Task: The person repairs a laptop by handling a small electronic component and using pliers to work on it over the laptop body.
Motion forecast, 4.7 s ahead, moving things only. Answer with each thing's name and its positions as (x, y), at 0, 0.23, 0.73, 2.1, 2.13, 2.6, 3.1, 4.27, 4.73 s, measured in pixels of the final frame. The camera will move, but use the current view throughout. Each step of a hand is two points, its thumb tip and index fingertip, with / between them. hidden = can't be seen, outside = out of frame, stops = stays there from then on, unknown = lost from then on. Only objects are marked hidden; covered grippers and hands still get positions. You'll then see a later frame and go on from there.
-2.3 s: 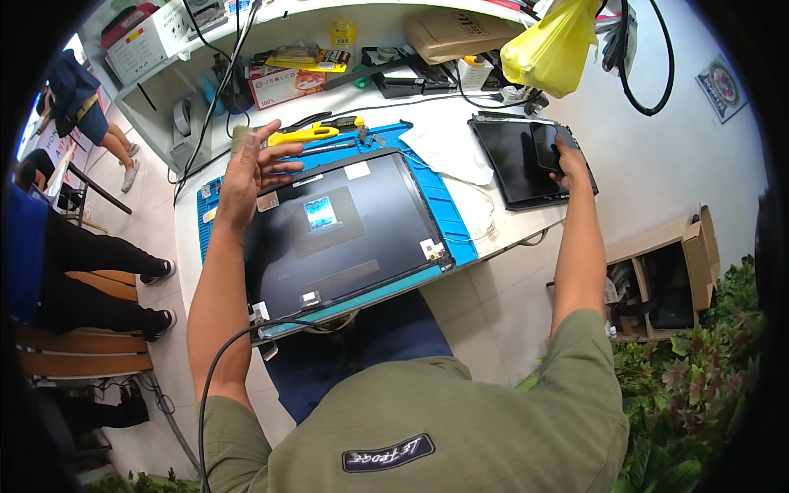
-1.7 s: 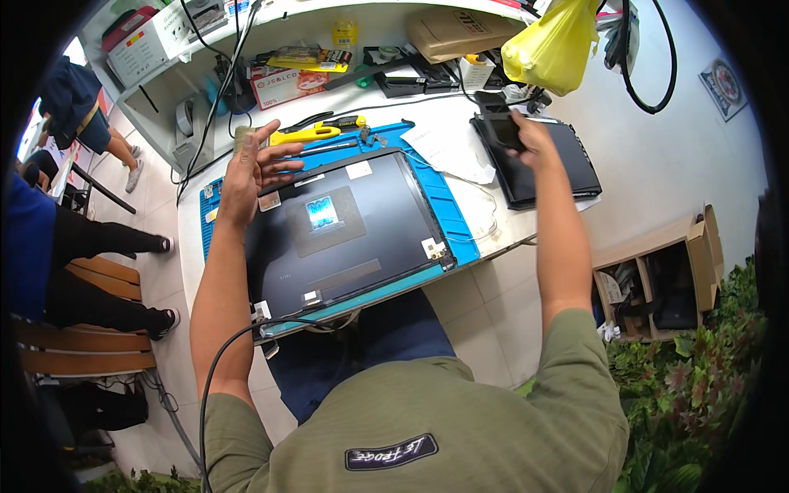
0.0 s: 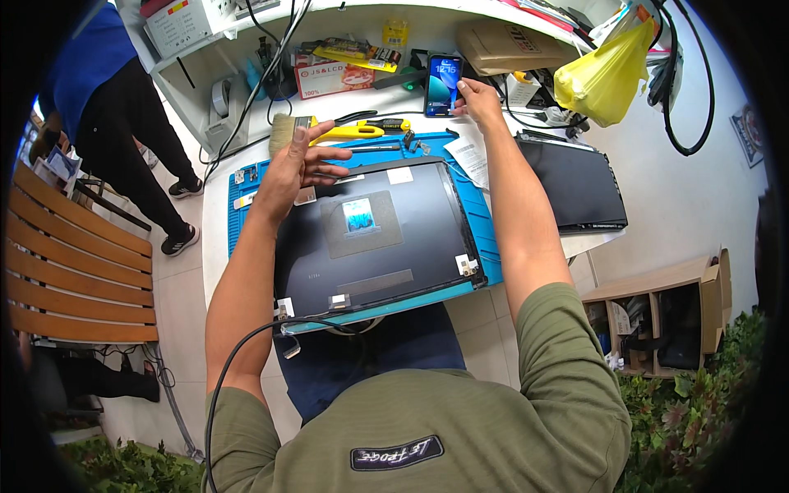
left hand: (297, 126)/(332, 127) (300, 126)/(332, 127) (264, 117)/(304, 110) (328, 421)/(331, 404) (330, 423)/(333, 404) (318, 472)/(325, 460) (279, 456)/(276, 441) unknown
right hand: (457, 81)/(456, 79) (464, 84)/(462, 83) (467, 93)/(465, 93) (491, 424)/(494, 422) (491, 424)/(494, 421) (475, 402)/(484, 398) (453, 359)/(472, 366) (476, 380)/(472, 361) (488, 292)/(485, 286)

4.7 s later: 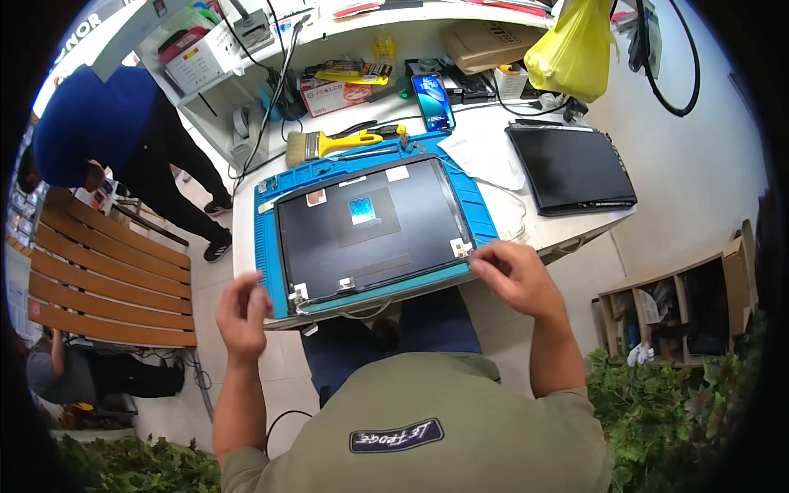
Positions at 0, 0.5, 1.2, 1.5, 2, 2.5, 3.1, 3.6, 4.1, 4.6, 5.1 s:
small metal laptop hinge: (408, 144) (408, 144) (408, 144) (408, 144) (408, 144) (416, 176) (429, 232) (408, 260) (391, 267) (393, 274) (392, 282)
left hand: (259, 293)/(258, 275) (283, 234)/(274, 232) (289, 228)/(281, 228) (289, 228)/(282, 229) (304, 203)/(300, 195) (407, 143)/(396, 139) (419, 243)/(408, 243) (396, 264)/(398, 261) (382, 274)/(376, 277) (384, 283)/(378, 285) (382, 293)/(380, 290)
right hand: (476, 269)/(476, 265) (464, 203)/(467, 203) (470, 201)/(474, 197) (472, 202)/(473, 196) (474, 206)/(476, 201) (475, 263)/(478, 258) (439, 248)/(435, 235) (409, 266)/(405, 261) (391, 280)/(384, 268) (395, 286)/(387, 276) (399, 292)/(393, 283)

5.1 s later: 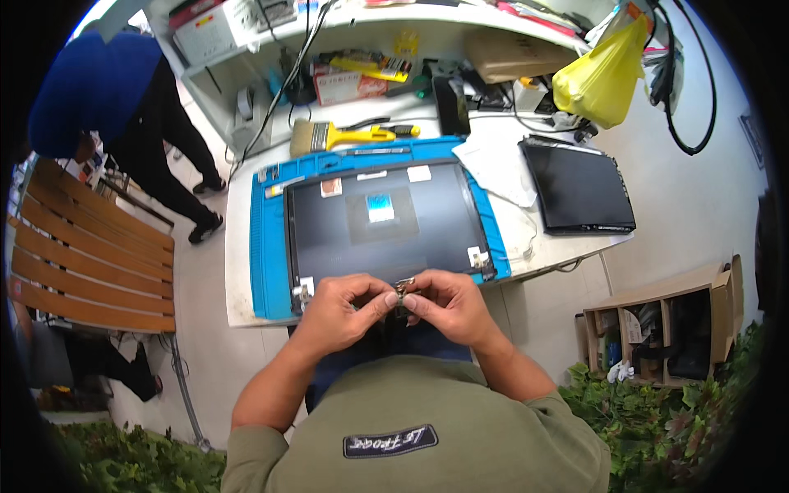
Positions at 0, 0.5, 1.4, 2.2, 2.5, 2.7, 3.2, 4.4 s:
small metal laptop hinge: (402, 291) (437, 316) (418, 349) (399, 349) (394, 349) (413, 356) (464, 372) (366, 237)
white desk drawer: hidden (369, 313) (367, 335) stops
yellow-handled pliers: hidden hidden hidden (286, 352) (264, 364) (267, 365) (297, 405) (255, 254)
left hand: (392, 302)/(389, 298) (378, 349)/(374, 325) (284, 343)/(283, 338) (277, 358)/(269, 358) (247, 370)/(236, 362) (248, 369)/(239, 359) (301, 400)/(307, 395) (335, 272)/(325, 241)
right hand: (409, 302)/(403, 292) (437, 326)/(434, 319) (424, 355)/(425, 347) (403, 360)/(403, 350) (397, 361)/(397, 350) (423, 365)/(424, 357) (468, 372)/(465, 367) (375, 231)/(366, 218)

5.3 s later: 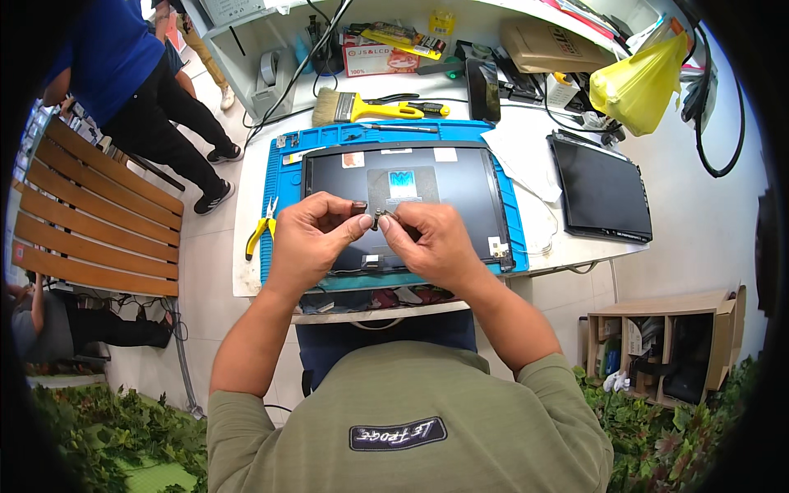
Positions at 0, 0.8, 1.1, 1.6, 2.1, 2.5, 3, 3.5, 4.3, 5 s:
small metal laptop hinge: (375, 216) (381, 215) (379, 238) (369, 220) (371, 216) (361, 211) (360, 223) (356, 247) (358, 250) (359, 254)
yellow-handled pliers: (266, 223) (266, 223) (266, 223) (266, 223) (266, 226) (286, 230) (316, 237) (317, 254) stops
left hand: (367, 222)/(359, 215) (371, 232)/(370, 215) (369, 247)/(372, 239) (342, 233)/(336, 218) (272, 239)/(253, 220) (282, 240)/(299, 217) (341, 253)/(321, 210) (345, 281)/(326, 229) (343, 271)/(323, 242) (346, 279)/(328, 229)
right hand: (384, 222)/(403, 234) (382, 228)/(399, 240) (392, 251)/(413, 254) (366, 221)/(360, 213) (375, 211)/(361, 214) (370, 202)/(347, 214) (368, 213)/(359, 235) (362, 240)/(357, 263) (353, 254)/(346, 265) (362, 251)/(367, 275)

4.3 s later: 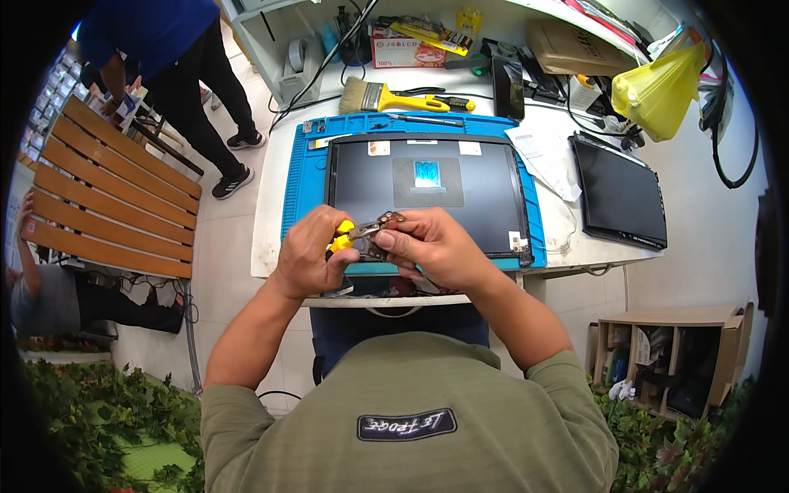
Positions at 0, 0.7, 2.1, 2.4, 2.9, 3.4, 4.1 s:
small metal laptop hinge: (383, 233) (384, 236) (371, 200) (371, 209) (370, 203) (390, 225) (390, 207)
yellow-handled pliers: (344, 235) (344, 235) (289, 210) stops
left hand: (366, 253)/(347, 225) (368, 262)/(353, 212) (369, 222)/(362, 221) (368, 219)/(351, 232) (371, 210)/(360, 220) (379, 235)/(379, 224) (383, 223)/(381, 209)
right hand: (378, 237)/(370, 248) (388, 233)/(391, 259) (378, 205)/(382, 191) (384, 211)/(391, 209) (388, 240)/(383, 200) (396, 237)/(385, 212) (393, 226)/(390, 190)

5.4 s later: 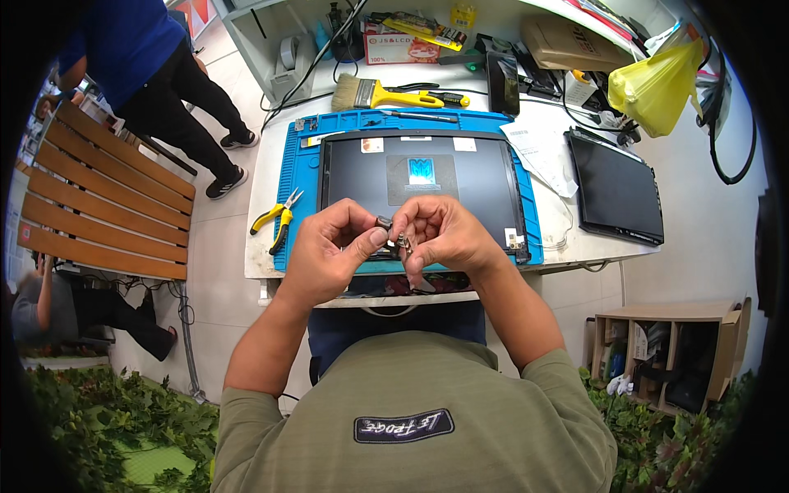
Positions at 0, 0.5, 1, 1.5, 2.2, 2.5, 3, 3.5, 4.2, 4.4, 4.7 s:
small metal laptop hinge: (394, 237) (388, 214) (382, 209) (384, 197) (382, 209) (370, 216) (370, 219) (367, 221) (371, 217) (377, 209) (375, 204)
yellow-handled pliers: (281, 211) (281, 211) (281, 211) (281, 211) (255, 209) (309, 231) (329, 235) (331, 240) (330, 236) (287, 214) (291, 220)
left hand: (386, 234)/(376, 232) (376, 220)/(374, 210) (370, 217)/(367, 208) (330, 207)/(317, 194) (262, 217)/(252, 195) (328, 243)/(319, 219) (359, 245)/(332, 209) (357, 249)/(336, 224) (350, 241)/(334, 223) (304, 219)/(282, 205) (321, 217)/(303, 203)
right hand: (405, 260)/(399, 235) (387, 221)/(389, 203) (394, 213)/(382, 206) (387, 200)/(379, 200) (392, 202)/(377, 204) (380, 206)/(365, 213) (381, 210)/(365, 215) (379, 219)/(367, 217) (373, 223)/(363, 212) (382, 213)/(374, 202) (382, 208)/(378, 188)

